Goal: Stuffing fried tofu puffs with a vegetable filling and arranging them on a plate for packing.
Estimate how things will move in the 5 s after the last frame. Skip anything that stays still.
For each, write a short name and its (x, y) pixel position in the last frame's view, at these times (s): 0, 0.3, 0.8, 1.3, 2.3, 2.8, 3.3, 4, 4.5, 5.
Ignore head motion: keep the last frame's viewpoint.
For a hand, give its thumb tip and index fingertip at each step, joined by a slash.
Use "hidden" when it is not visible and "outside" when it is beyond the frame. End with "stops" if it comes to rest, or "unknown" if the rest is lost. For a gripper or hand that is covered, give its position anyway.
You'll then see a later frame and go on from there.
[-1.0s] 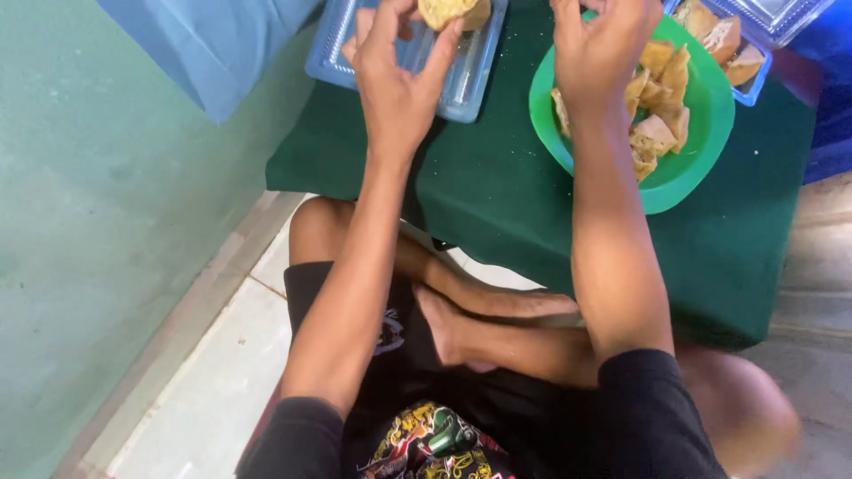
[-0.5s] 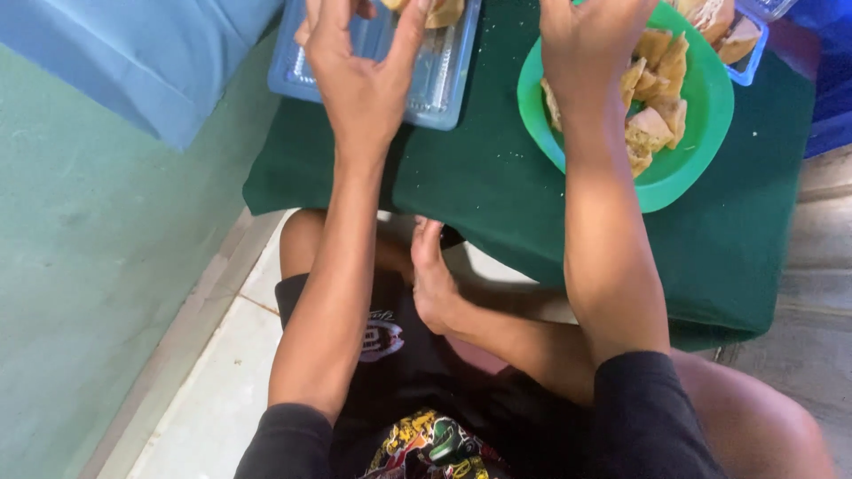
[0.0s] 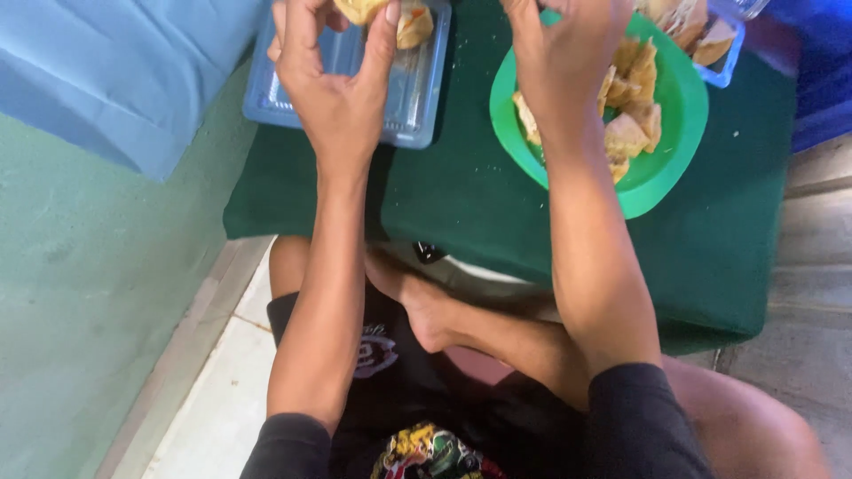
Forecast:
stuffed fried tofu puff: (362, 8) outside outside outside outside outside outside outside stops
left hand: (396, 13)/outside outside outside outside outside outside outside outside (678, 178)/(702, 120) (708, 139)/(723, 105)
right hand: outside/(531, 2) outside outside outside (529, 18)/outside (721, 150)/(717, 114) (725, 107)/(734, 62) (748, 129)/(767, 79) (705, 121)/(742, 79) (729, 89)/(743, 73)

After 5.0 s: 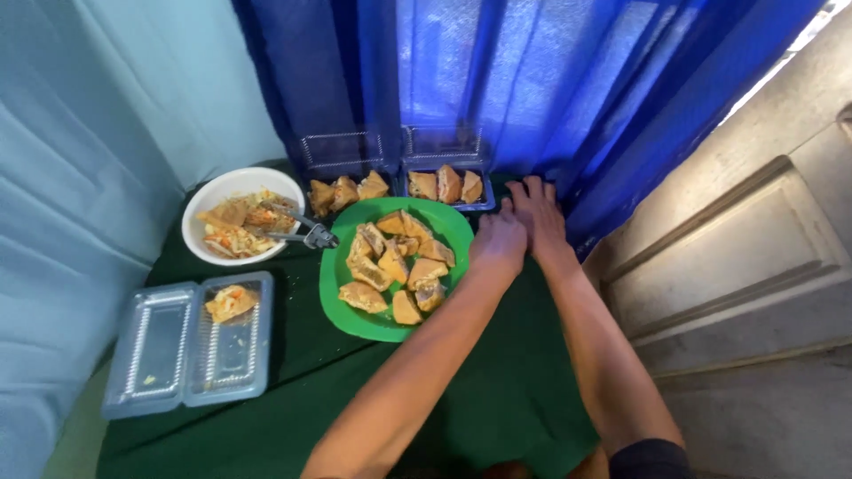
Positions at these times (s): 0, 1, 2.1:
left hand: (508, 239)/(505, 213) (451, 211)/(462, 188) (220, 205)/(226, 212)
right hand: (502, 202)/(508, 187) (534, 201)/(540, 184) (404, 186)/(409, 182)

